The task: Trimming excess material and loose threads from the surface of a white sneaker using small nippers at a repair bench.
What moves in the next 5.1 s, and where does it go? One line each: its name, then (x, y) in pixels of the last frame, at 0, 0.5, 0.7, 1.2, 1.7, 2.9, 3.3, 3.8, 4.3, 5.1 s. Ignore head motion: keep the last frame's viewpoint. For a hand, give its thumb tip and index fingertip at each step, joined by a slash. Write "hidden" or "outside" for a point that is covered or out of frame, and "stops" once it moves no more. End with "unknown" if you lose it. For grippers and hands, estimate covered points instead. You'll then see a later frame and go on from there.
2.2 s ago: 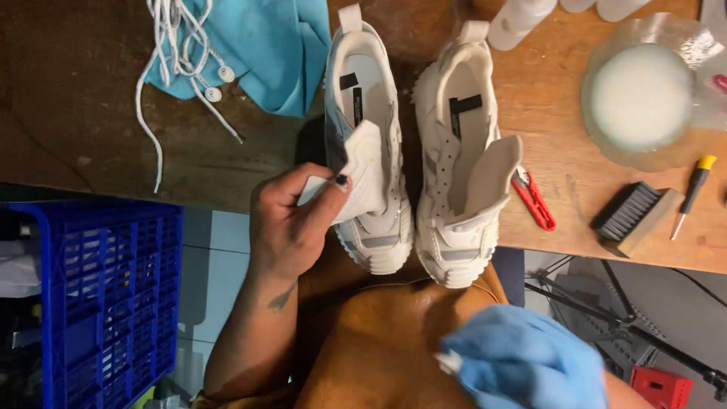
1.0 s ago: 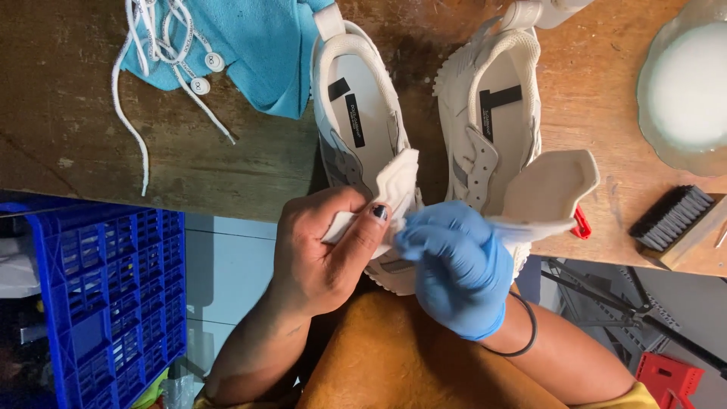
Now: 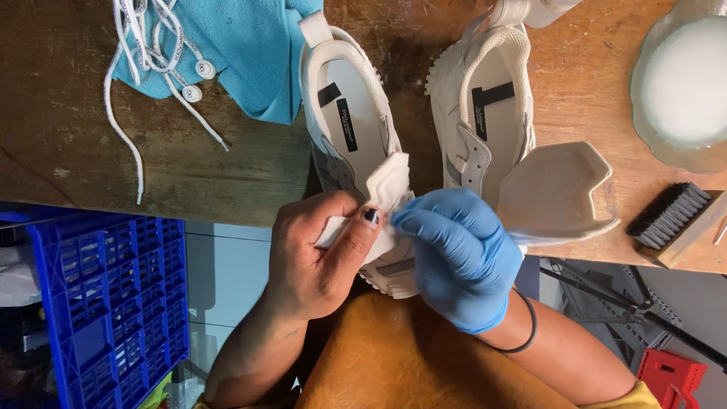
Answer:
white sneaker: (359, 162) (359, 163) (359, 164) (359, 164) (360, 163) (386, 179) (365, 162) stops
white sneaker: (485, 150) (485, 150) (485, 150) (485, 150) (485, 150) (485, 150) (478, 164) stops
small white cotton wad: (395, 213) (398, 209) (399, 207) (403, 200) hidden (565, 280) (561, 285) (549, 250) (530, 236) hidden
left hand: (372, 215)/(360, 240) (369, 214)/(360, 240) (370, 213)/(355, 243) (369, 215)/(352, 243) (372, 212)/(356, 242) (494, 260)/(484, 222) (518, 220)/(525, 193) (514, 233)/(523, 207) (546, 228)/(546, 210) (556, 236)/(565, 217)
right hand: (414, 225)/(400, 223) (409, 212)/(410, 210) (414, 247)/(395, 233) (411, 208)/(414, 203) (392, 290)/(367, 279) (574, 285)/(566, 279) (566, 287)/(564, 281) (551, 254)/(558, 246) (529, 247)/(544, 242) (559, 246)/(565, 246)

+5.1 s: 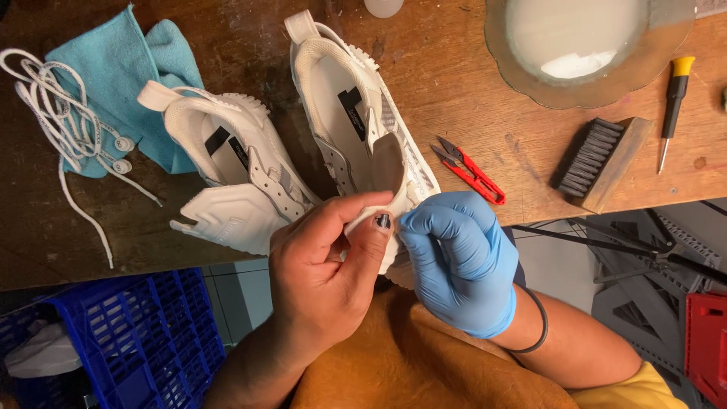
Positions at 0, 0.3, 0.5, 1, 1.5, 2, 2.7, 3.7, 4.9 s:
white sneaker: (366, 157) (367, 156) (367, 157) (368, 156) (379, 163) (381, 163) (379, 166) (381, 165) (370, 162)
small white cotton wad: hidden hidden hidden (426, 193) outside hidden hidden hidden (436, 226)
translucent plastic squeeze bottle: (383, 7) (383, 7) (383, 7) (383, 7) (383, 7) outside outside outside outside
left hand: (377, 219)/(387, 198) (378, 218)/(387, 199) (376, 219)/(386, 200) (361, 217)/(372, 196) (327, 227)/(348, 220) (320, 240)/(343, 222) (312, 237)/(337, 220) (316, 238)/(338, 218) (365, 220)/(352, 238)
right hand: (413, 224)/(415, 223) (408, 234)/(410, 230) (408, 230)/(407, 229) (439, 195)/(427, 192) outside outside outside outside (440, 236)/(438, 220)

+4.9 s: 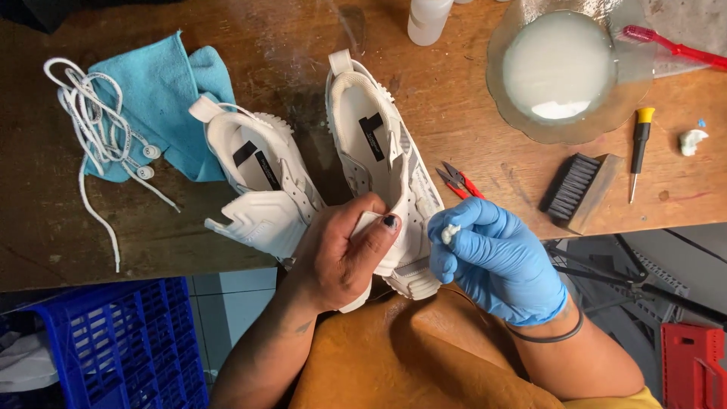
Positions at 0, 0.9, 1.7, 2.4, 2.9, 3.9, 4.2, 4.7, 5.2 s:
small white cotton wad: (450, 233) hidden hidden hidden hidden hidden hidden (409, 218) (396, 227)
left hand: (393, 222)/(377, 239) (395, 212)/(392, 234) (396, 211)/(388, 237) (394, 210)/(387, 239) (393, 211)/(383, 239) (374, 215)/(383, 238) (367, 211)/(376, 245) (362, 221)/(371, 247) (376, 215)/(371, 237)
right hand: (453, 242)/(452, 227) (431, 242)/(414, 233) (442, 231)/(422, 227) (438, 237)/(415, 232) (430, 256)/(408, 245) (422, 235)/(404, 225) (415, 239)/(400, 234) (417, 210)/(416, 217) (407, 223)/(406, 224)

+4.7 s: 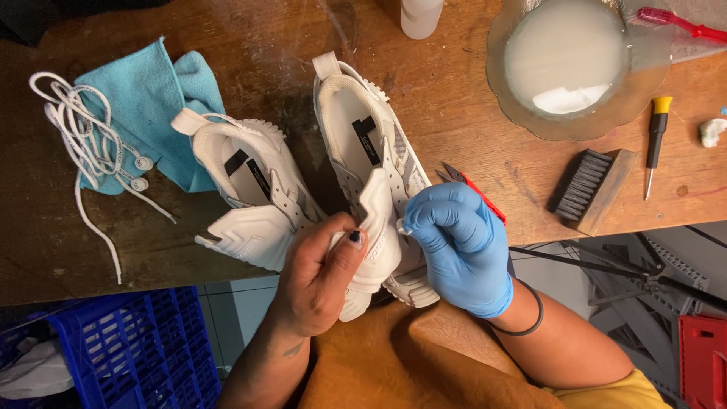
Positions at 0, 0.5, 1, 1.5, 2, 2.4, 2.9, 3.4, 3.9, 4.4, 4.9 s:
small white cotton wad: (403, 227) (390, 238) hidden hidden hidden hidden hidden hidden hidden (383, 213) hidden
left hand: (353, 234)/(364, 260) (366, 229)/(362, 251) (366, 228)/(366, 251) (363, 228)/(370, 243) (361, 227)/(366, 246) (361, 228)/(366, 246) (354, 227)/(366, 250) (371, 224)/(370, 240) (355, 221)/(368, 248) (358, 219)/(370, 239) (360, 218)/(376, 238)
right hand: (412, 219)/(411, 227) (402, 233)/(400, 234) (408, 235)/(388, 228) (410, 229)/(384, 224) (405, 248)/(378, 239) (413, 215)/(395, 223) (388, 255)/(380, 255) (389, 237)/(385, 242) (400, 214)/(390, 218) (400, 201)/(394, 212) (393, 224)/(385, 230)

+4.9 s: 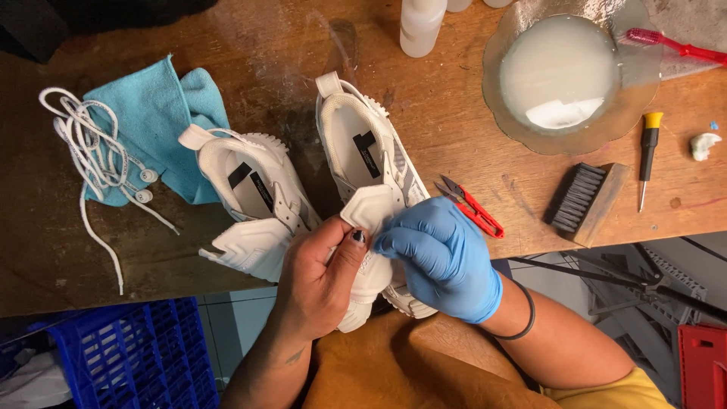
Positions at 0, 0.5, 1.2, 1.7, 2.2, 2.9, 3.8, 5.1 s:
white sneaker: (274, 215) (274, 215) (274, 215) (274, 215) (274, 215) (274, 215) (274, 215) (279, 251)
small white cotton wad: hidden hidden hidden (384, 226) (384, 226) (405, 214) (404, 224) (388, 294)
left hand: (361, 232)/(377, 252) (362, 235)/(376, 243) (362, 234)/(365, 257) (361, 235)/(362, 257) (362, 235)/(367, 253) (361, 234)/(355, 265) (359, 237)/(370, 253) (256, 273)/(264, 289)
right hand: (393, 238)/(385, 244) (411, 234)/(383, 239) (407, 218)/(401, 218) (406, 226)/(392, 224) (401, 223)/(391, 223) (417, 208)/(414, 214) (411, 216)/(413, 228) (385, 293)/(383, 294)

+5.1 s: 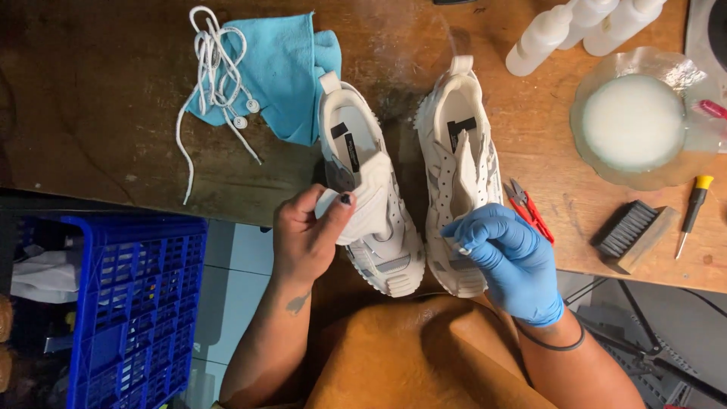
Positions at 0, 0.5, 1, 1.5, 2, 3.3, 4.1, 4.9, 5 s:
white sneaker: (369, 191) (384, 229) (390, 221) (392, 217) (391, 220) (387, 226) (376, 229) stops
small white cotton wad: (463, 249) (437, 256) hidden hidden hidden (454, 246) (406, 266) hidden hidden
left hand: (349, 201)/(346, 219) (405, 231)/(402, 255) (416, 223)/(394, 255) (420, 219)/(393, 252) (418, 219)/(393, 253) (389, 229)/(391, 255) (379, 244)/(352, 272) (391, 233)/(358, 264) (390, 232)/(358, 262)
right hand: (460, 247)/(458, 249) (450, 254)/(449, 256) (441, 260)/(434, 251) (442, 254)/(431, 248) (444, 248)/(440, 240) (460, 247)/(466, 250) (417, 265)/(419, 265) (413, 267)/(408, 254) (407, 272)/(401, 264)

